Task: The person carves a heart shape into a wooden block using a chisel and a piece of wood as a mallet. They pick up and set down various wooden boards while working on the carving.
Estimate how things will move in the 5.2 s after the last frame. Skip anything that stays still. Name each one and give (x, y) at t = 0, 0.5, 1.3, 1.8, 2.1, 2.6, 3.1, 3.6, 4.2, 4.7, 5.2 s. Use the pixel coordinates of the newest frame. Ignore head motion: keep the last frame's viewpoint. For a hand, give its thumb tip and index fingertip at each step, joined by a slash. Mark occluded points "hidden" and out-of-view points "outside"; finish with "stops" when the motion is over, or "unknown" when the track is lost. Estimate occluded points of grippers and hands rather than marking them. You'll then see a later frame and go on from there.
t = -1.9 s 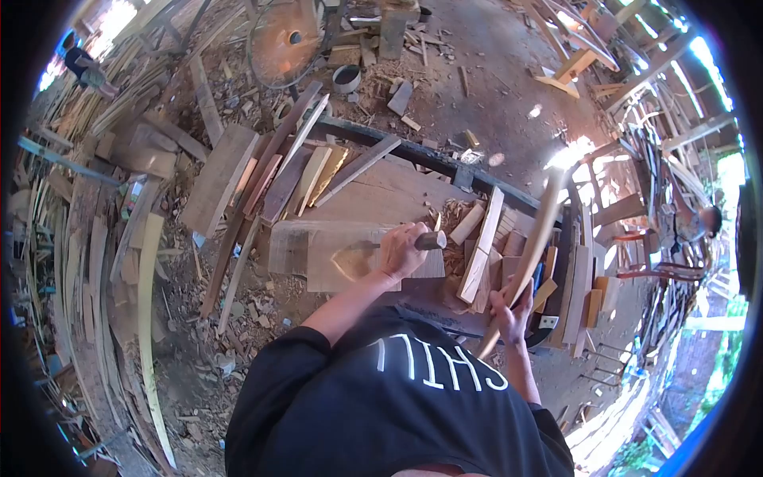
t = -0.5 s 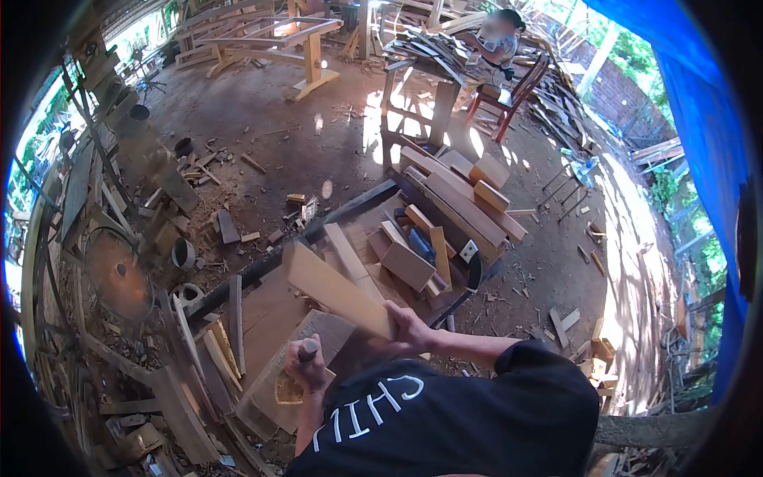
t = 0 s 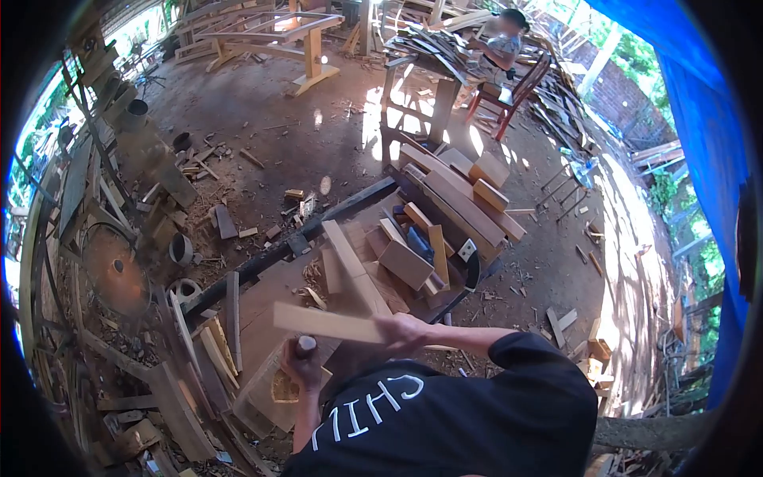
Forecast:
wood-handled chisel: (304, 351) (328, 350) (307, 352) (316, 345) (317, 343) (319, 340) (316, 345) (320, 347) (314, 348) stops
long wooden mallet stick: (352, 328) (366, 316) (371, 289) (363, 314) (363, 305) (371, 280) (375, 281) (388, 270) (363, 303) (391, 259) (357, 312)
left hand: (309, 342)/(301, 346) (348, 341)/(339, 341) (322, 339)/(311, 339) (330, 333)/(320, 331) stops
right hand: (381, 353)/(370, 325) (383, 349)/(381, 325) (389, 340)/(383, 313) (393, 343)/(383, 320) (389, 338)/(377, 314) (389, 325)/(383, 302) (396, 328)/(389, 304) (404, 314)/(397, 288) (384, 342)/(378, 319) (397, 311)/(396, 288) (388, 338)/(379, 317)

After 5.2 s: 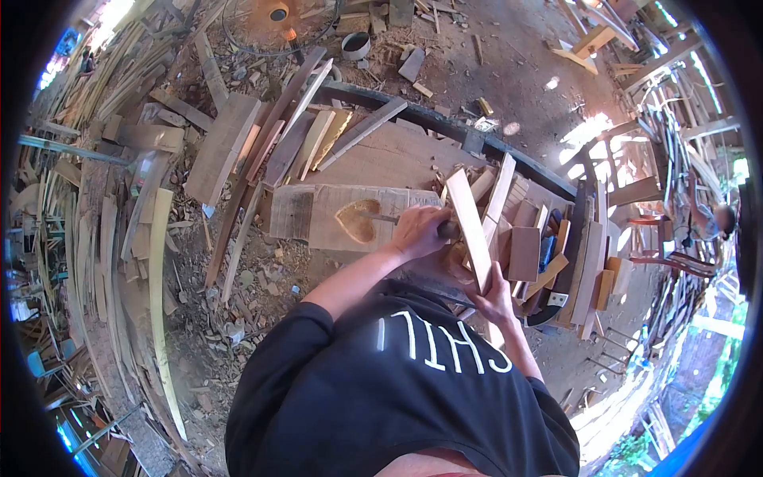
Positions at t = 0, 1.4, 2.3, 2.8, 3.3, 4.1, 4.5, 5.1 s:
wood-handled chisel: (423, 225) (428, 218) (424, 210) (426, 209) (418, 210) (423, 210) (421, 213) (418, 227)
long wooden mallet stick: (476, 244) (563, 247) (560, 236) (548, 233) (475, 238) (567, 231) (532, 234) (483, 231)
left hand: (449, 235)/(445, 225) (451, 223)/(451, 212) (448, 211)/(445, 201) (446, 213)/(445, 202) (440, 211)/(438, 201) (447, 211)/(446, 204) (442, 216)/(442, 206) (427, 228)/(423, 225)
right hand: (470, 289)/(484, 268) (519, 273)/(544, 253) (514, 269)/(536, 248) (510, 265)/(525, 250) (473, 287)/(485, 265) (520, 265)/(544, 245) (493, 277)/(513, 257) (474, 268)/(493, 247)

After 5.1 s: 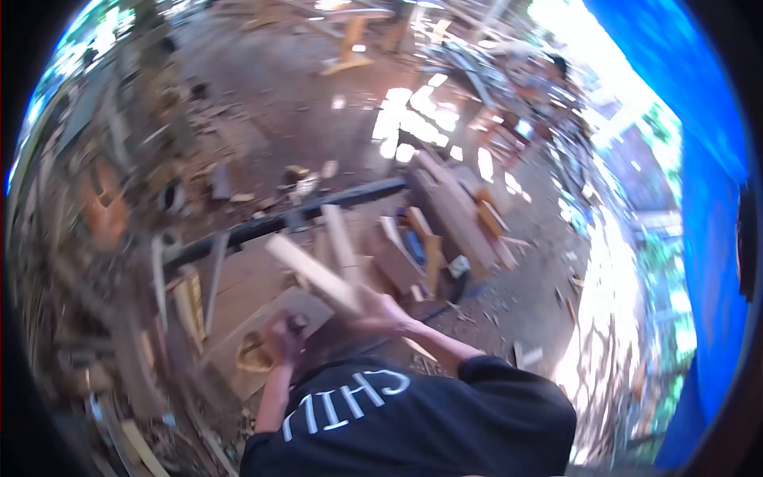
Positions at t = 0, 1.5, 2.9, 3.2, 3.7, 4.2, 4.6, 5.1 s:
wood-handled chisel: (292, 327) (260, 369) (245, 370) (241, 377) (233, 371) (255, 365) (273, 358) (272, 378)
long wooden mallet stick: (336, 290) (334, 320) (314, 340) (309, 350) (312, 348) (326, 330) (340, 322) (333, 318)
left hand: (299, 322)/(294, 322) (270, 350)/(260, 360) (264, 361)/(253, 368) (260, 364)/(248, 369) (247, 358)/(238, 364) (268, 347)/(258, 354) (301, 352)/(274, 335) (275, 373)/(258, 353)
right hand: (353, 321)/(354, 293) (339, 344)/(353, 329) (321, 373)/(331, 352) (318, 384)/(333, 365) (324, 390)/(339, 366) (349, 365)/(357, 345) (371, 358)/(375, 336) (368, 349)/(364, 324)

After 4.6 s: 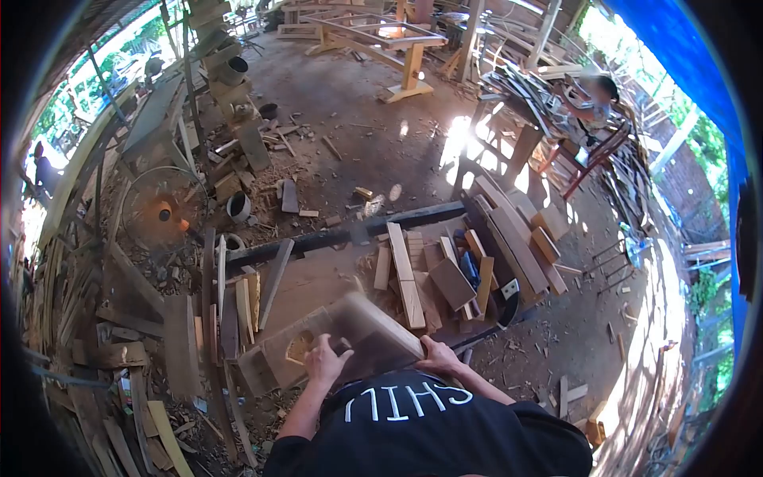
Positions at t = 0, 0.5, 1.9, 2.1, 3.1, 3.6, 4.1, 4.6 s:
wood-handled chisel: (322, 355) (317, 376) (336, 353) (346, 339) (344, 334) (341, 331) (347, 333) (345, 325)
long wooden mallet stick: (391, 330) (385, 326) (386, 321) (401, 308) (431, 335) (397, 339) stops
left hand: (350, 353)/(327, 335) (321, 371)/(308, 351) (350, 350)/(339, 344) (363, 336)/(354, 330) (365, 333)/(358, 328) (365, 327)/(358, 323) (369, 333)/(362, 326) (363, 320)/(355, 316)
right hand: (415, 366)/(422, 347) (414, 358)/(414, 335) (406, 360)/(414, 339) (412, 348)/(422, 336) (405, 384)/(418, 370) (403, 376)/(416, 362) (399, 368)/(406, 349) (398, 375)/(407, 357)

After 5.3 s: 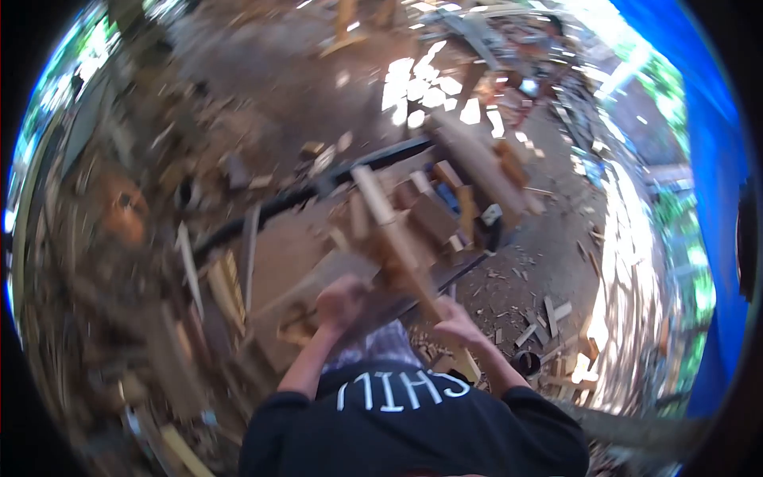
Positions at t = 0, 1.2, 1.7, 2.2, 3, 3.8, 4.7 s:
wood-handled chisel: (339, 304) (334, 303) (349, 310) (347, 309) (349, 313) (351, 317) (337, 318)
long wooden mallet stick: (417, 284) (404, 306) (442, 288) (451, 286) (466, 278) (438, 303) (431, 297)
left hand: (364, 293)/(359, 287) (355, 291)/(349, 285) (374, 303)/(371, 295) (373, 302)/(363, 297) (377, 306)/(367, 303) (377, 313)/(369, 308) (367, 315)/(359, 307)
right hand: (433, 330)/(430, 307) (421, 343)/(414, 321) (443, 335)/(441, 315) (445, 339)/(439, 322) (460, 329)/(457, 310) (441, 345)/(441, 328) (429, 347)/(428, 327)

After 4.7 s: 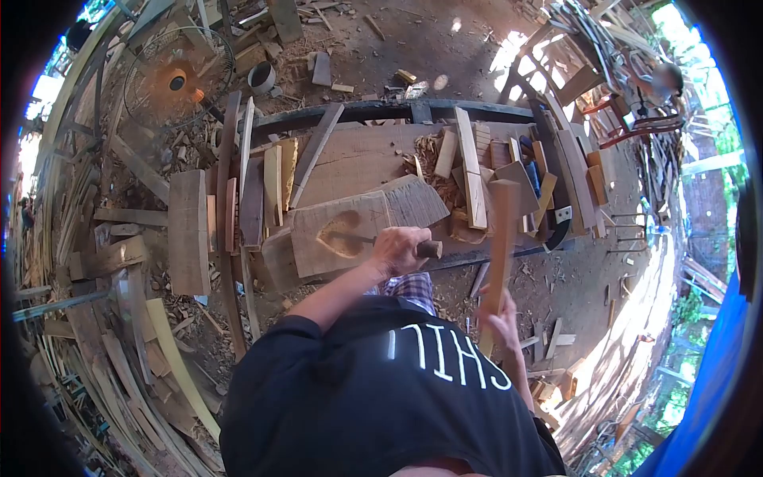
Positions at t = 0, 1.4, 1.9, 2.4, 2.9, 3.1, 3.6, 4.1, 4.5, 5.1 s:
wood-handled chisel: (397, 246) (341, 213) (342, 212) (330, 225) (322, 221) (330, 207) (354, 206) (348, 225) (377, 220) (408, 209)
long wooden mallet stick: (498, 265) (435, 263) (442, 254) (444, 247) (446, 242) (440, 237) (486, 164) (453, 226) (451, 223) (463, 214)
left hand: (429, 255)/(424, 244) (367, 202)/(356, 212) (364, 197)/(353, 211) (354, 208)/(343, 221) (339, 201)/(337, 212) (355, 184)/(348, 200) (378, 194)/(366, 208) (370, 208)/(351, 194) (395, 217)/(380, 201) (436, 210)/(425, 206)
right hand: (475, 314)/(481, 293) (437, 294)/(450, 275) (455, 284)/(461, 259) (463, 277)/(465, 261) (463, 267)/(468, 262) (462, 268)/(464, 259) (482, 234)/(492, 206) (476, 259)/(491, 232) (474, 256)/(479, 237) (483, 261)/(492, 234)

